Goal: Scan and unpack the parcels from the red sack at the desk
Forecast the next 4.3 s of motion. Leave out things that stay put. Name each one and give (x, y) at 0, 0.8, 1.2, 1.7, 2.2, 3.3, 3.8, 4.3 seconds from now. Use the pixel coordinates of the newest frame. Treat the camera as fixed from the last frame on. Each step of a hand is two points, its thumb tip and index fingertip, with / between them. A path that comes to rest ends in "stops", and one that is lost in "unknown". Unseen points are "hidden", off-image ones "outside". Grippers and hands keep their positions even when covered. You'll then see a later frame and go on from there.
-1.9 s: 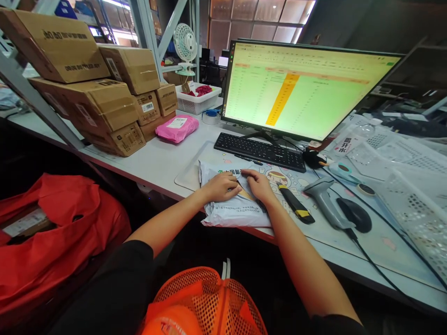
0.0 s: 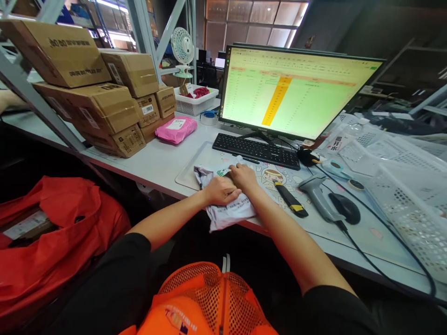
white mailer bag with green logo: (227, 198) (225, 197) (220, 195) (216, 191) (215, 191) (215, 184) (216, 191) (223, 182)
flat beige beauty packet: hidden (226, 188) (226, 188) (226, 188) (226, 188) (214, 202) (209, 207) (220, 242)
left hand: (241, 192)/(229, 198) (209, 207)/(201, 207) (248, 208)/(236, 199) (249, 200)/(236, 185) (249, 208)/(242, 210) (196, 232)/(202, 221) (176, 212)/(178, 207) (229, 269)/(230, 237)
right hand: (231, 171)/(231, 169) (231, 172)/(238, 170) (246, 181)/(245, 175) (249, 176)/(247, 174) (248, 178)/(245, 175) (246, 193)/(245, 186) (244, 200)/(239, 193) (256, 213)/(253, 206)

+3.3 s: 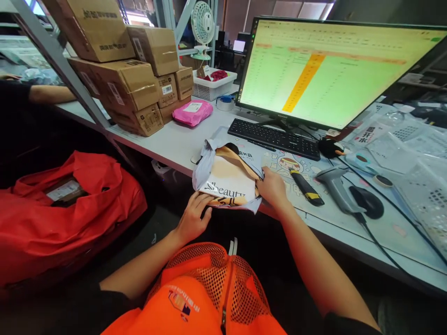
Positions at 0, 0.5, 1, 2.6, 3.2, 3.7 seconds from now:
white mailer bag with green logo: (229, 167) (230, 173) (239, 163) hidden hidden hidden
flat beige beauty packet: (229, 181) (224, 184) (237, 210) (240, 175) (247, 173) (253, 174)
left hand: (210, 207)/(215, 199) (193, 186)/(194, 182) (242, 238)/(242, 213) (240, 201)/(258, 192) (261, 214)/(267, 186) (248, 203)/(253, 171)
right hand: (260, 178)/(260, 172) (258, 183)/(253, 177) (272, 193)/(268, 188) outside unknown

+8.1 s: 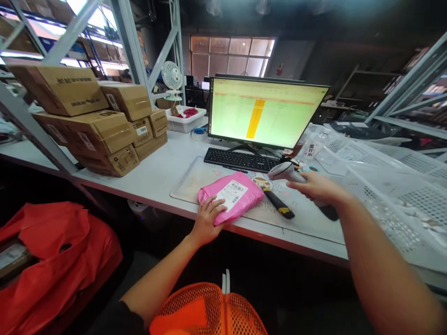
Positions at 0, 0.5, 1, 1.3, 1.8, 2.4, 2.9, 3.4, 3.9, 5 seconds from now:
black and yellow utility knife: (278, 204) (278, 204) (278, 204) (278, 204) (278, 204) (272, 196) (230, 183) (273, 210) hidden (260, 197)
grey barcode scanner: (288, 173) (269, 171) (290, 186) (289, 189) (288, 195) stops
pink mailer bag: (231, 195) (232, 196) (231, 196) (231, 195) (230, 194) (220, 188) (223, 189) (217, 196) (224, 202) (214, 270)
left hand: (223, 217)/(226, 209) (223, 217)/(228, 208) (218, 219)/(228, 203) (223, 216)/(227, 203) (226, 219)/(226, 203) (201, 180)/(204, 188) (199, 166)/(202, 182) (194, 176)/(196, 185) (229, 204)/(228, 203) (208, 290)/(211, 245)
right hand: (284, 185)/(292, 188) (267, 183)/(277, 184) (285, 190)/(294, 192) (271, 172)/(270, 166) (257, 169)/(262, 166) (275, 201)/(271, 192) (241, 192)/(227, 176) (278, 216)/(267, 202) (255, 189)/(250, 182) (225, 259)/(232, 267)

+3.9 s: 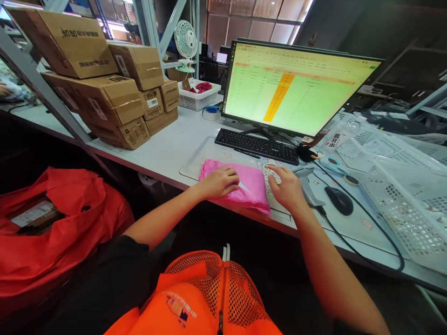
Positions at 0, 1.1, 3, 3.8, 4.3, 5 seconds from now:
grey barcode scanner: (309, 186) (309, 186) (309, 186) (270, 201) (307, 178) (311, 186)
pink mailer bag: (236, 185) (222, 247) hidden hidden hidden hidden
white product box: hidden (209, 266) (233, 163) stops
left hand: (239, 188)/(238, 187) (213, 262)/(218, 224) (224, 173)/(215, 161) (229, 169)/(221, 160) (230, 170)/(221, 162) (234, 177)/(221, 164)
right hand: (268, 176)/(263, 168) (231, 238)/(237, 246) unknown

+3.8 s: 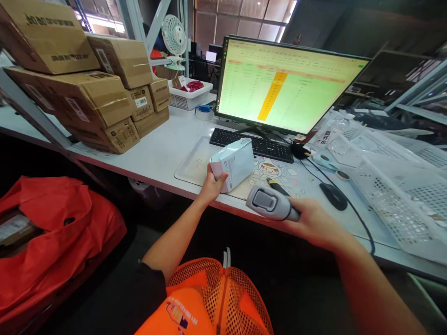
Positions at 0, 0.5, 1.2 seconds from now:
grey barcode scanner: (272, 204) (304, 177) (308, 184)
left hand: (228, 171)/(218, 162) (229, 173)/(218, 164) (233, 180)/(218, 166)
right hand: (274, 219)/(270, 211) (297, 181)/(306, 181) (264, 155)/(267, 150)

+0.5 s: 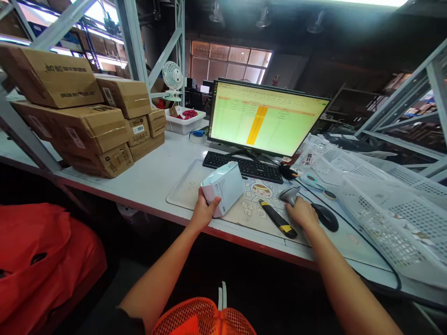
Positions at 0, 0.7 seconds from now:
right hand: (286, 201)/(295, 201) (254, 176)/(256, 171)

